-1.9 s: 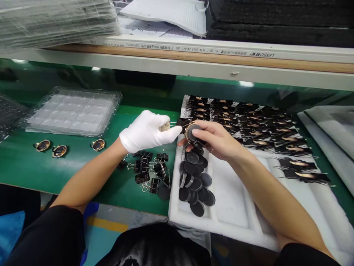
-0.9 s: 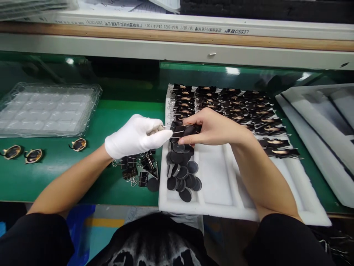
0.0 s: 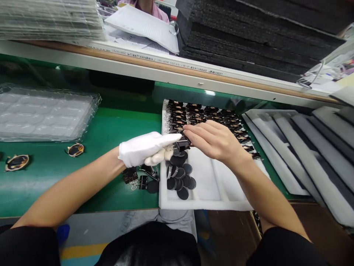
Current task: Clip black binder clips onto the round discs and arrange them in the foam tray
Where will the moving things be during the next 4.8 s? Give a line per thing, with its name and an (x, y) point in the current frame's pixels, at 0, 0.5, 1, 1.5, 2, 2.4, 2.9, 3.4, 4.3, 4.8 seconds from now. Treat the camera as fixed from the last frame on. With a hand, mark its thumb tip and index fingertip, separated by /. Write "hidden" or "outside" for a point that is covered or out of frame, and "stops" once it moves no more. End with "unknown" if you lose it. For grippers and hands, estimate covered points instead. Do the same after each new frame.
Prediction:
gold watch case with black disc: (184, 141) (196, 148) (209, 156) (257, 161) (252, 163) stops
black binder clip: (178, 143) (186, 148) (193, 159) (248, 161) (245, 164) stops
gold watch case: (75, 150) (75, 150) (75, 150) (75, 150) (75, 150) (75, 150) (87, 154) (152, 129) (155, 127) (159, 129)
left hand: (182, 135)/(169, 157) (188, 150)/(169, 163) (185, 155)/(169, 162) (181, 146)/(168, 154) unknown
right hand: (190, 137)/(183, 140) (194, 160)/(197, 125) (212, 163)/(208, 155) (255, 165)/(256, 161) (249, 165)/(250, 155) (188, 162)/(179, 155) (183, 157)/(177, 156) (158, 125)/(156, 118) (166, 128)/(163, 133) (157, 129)/(156, 123)

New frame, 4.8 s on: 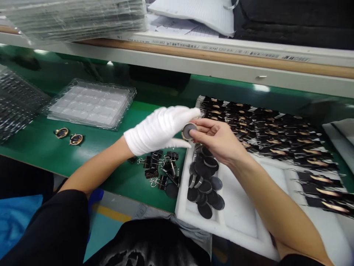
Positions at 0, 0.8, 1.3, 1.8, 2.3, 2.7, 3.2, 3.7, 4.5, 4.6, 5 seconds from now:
gold watch case: (189, 132) (181, 154) (187, 149) (204, 119) (201, 124) (206, 119) (205, 120) (200, 130) (211, 140) (209, 142) (207, 130)
black round disc: (190, 132) (182, 156) (188, 151) (204, 119) (203, 124) (207, 118) (207, 120) (200, 131) (211, 141) (209, 142) (206, 134)
black binder clip: hidden (174, 134) (189, 133) (183, 116) (189, 126) (195, 123) (205, 131) (197, 142) (212, 137) (214, 136) (220, 134)
black binder clip: hidden hidden hidden hidden hidden hidden (146, 139) (193, 121) (200, 137) (199, 140) (198, 129)
left hand: (189, 138)/(192, 114) (167, 118)/(155, 137) (187, 142)/(163, 140) (181, 124)/(161, 132) (185, 133)/(165, 141) (177, 125)/(166, 138) (150, 133)/(138, 137) (189, 117)/(168, 128) (192, 137)/(173, 140) (193, 139)/(175, 142) (193, 119)/(184, 141)
right hand: (188, 131)/(187, 123) (181, 155)/(181, 148) (187, 159)/(186, 148) (203, 119)/(203, 116) (200, 124)/(201, 118) (207, 116)/(205, 115) (205, 113)/(199, 117) (197, 132)/(189, 128) (202, 150)/(205, 146) (203, 151)/(204, 148) (199, 137)/(202, 138)

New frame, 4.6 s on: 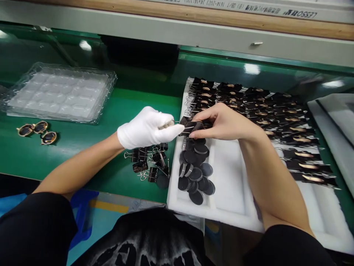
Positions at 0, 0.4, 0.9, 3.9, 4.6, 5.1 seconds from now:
gold watch case: (196, 128) (194, 115) (188, 107) hidden (318, 194) (318, 194)
gold watch case: (49, 137) (49, 137) (49, 137) (66, 143) (179, 117) (177, 118)
black round disc: (197, 129) (194, 119) (188, 107) hidden hidden hidden
black round disc: hidden hidden hidden (177, 132) (180, 118) (177, 116)
black binder clip: (201, 121) (208, 118) (202, 105) hidden (302, 191) (302, 191)
black binder clip: (186, 126) (184, 114) (175, 108) hidden hidden hidden
left hand: (179, 126)/(159, 132) (177, 103)/(170, 129) (177, 106)/(164, 122) (76, 143)/(60, 128) (182, 124)/(187, 85) (176, 121)/(169, 122)
right hand: (190, 138)/(192, 135) (186, 124)/(189, 124) (198, 117)/(194, 82) (176, 126)/(171, 125) (181, 111)/(181, 108) (174, 120)/(175, 111)

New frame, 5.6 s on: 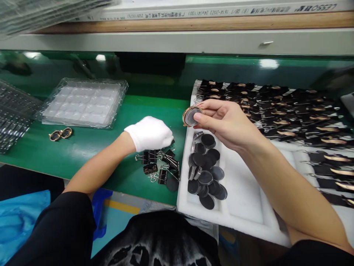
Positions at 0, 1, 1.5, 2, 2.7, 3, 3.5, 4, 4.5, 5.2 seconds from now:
gold watch case: (192, 117) (194, 114) (201, 110) (218, 98) (189, 117) (187, 122) (185, 129) (204, 116) (177, 132) (160, 123)
black round disc: (193, 117) (195, 114) (202, 110) (221, 98) (191, 117) (188, 123) (185, 129) (205, 116) (178, 132) (160, 123)
black binder clip: (171, 142) (183, 111) (191, 112) (217, 109) (190, 131) (187, 135) (187, 141) hidden hidden hidden
black binder clip: hidden hidden hidden (160, 150) (167, 111) (178, 119) (178, 122) (180, 110) (151, 122) (152, 124)
left hand: (171, 138)/(159, 142) (177, 112)/(157, 122) (185, 114)/(171, 131) (158, 151)/(147, 146) (158, 106)/(150, 118) (174, 106)/(164, 122) (179, 121)/(153, 126) (178, 117)/(166, 124) (152, 122)/(136, 128) (151, 97)/(146, 100)
right hand: (192, 116)/(191, 113) (195, 111)/(193, 109) (198, 106)/(197, 104) (219, 85)/(201, 95) (185, 119)/(184, 117) (183, 124)/(183, 118) (180, 132)/(180, 126) (195, 120)/(198, 116) (175, 136)/(173, 136) (162, 120)/(161, 120)

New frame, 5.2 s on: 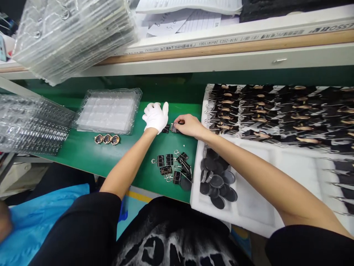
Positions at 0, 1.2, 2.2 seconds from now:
right hand: (176, 125)/(174, 125) (175, 133)/(173, 126) (174, 134)/(171, 126)

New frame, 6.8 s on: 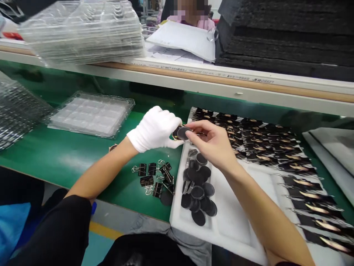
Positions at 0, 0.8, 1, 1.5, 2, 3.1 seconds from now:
gold watch case: (179, 133) (191, 131) (193, 134) (186, 140) (192, 135) (213, 115)
black round disc: (184, 133) (191, 131) (194, 134) (187, 140) (192, 137) (216, 114)
black binder clip: hidden (167, 168) (167, 154) (183, 127) (183, 125) (213, 125)
left hand: (183, 136)/(174, 127) (169, 161)/(153, 157) (171, 153)/(157, 151) (184, 128)/(160, 135) (181, 129)/(160, 133) (161, 170)/(157, 164)
right hand: (185, 132)/(185, 127) (189, 131)/(193, 126) (191, 134)/(193, 131) (187, 141)/(186, 135) (192, 135)/(191, 130) (216, 110)/(204, 114)

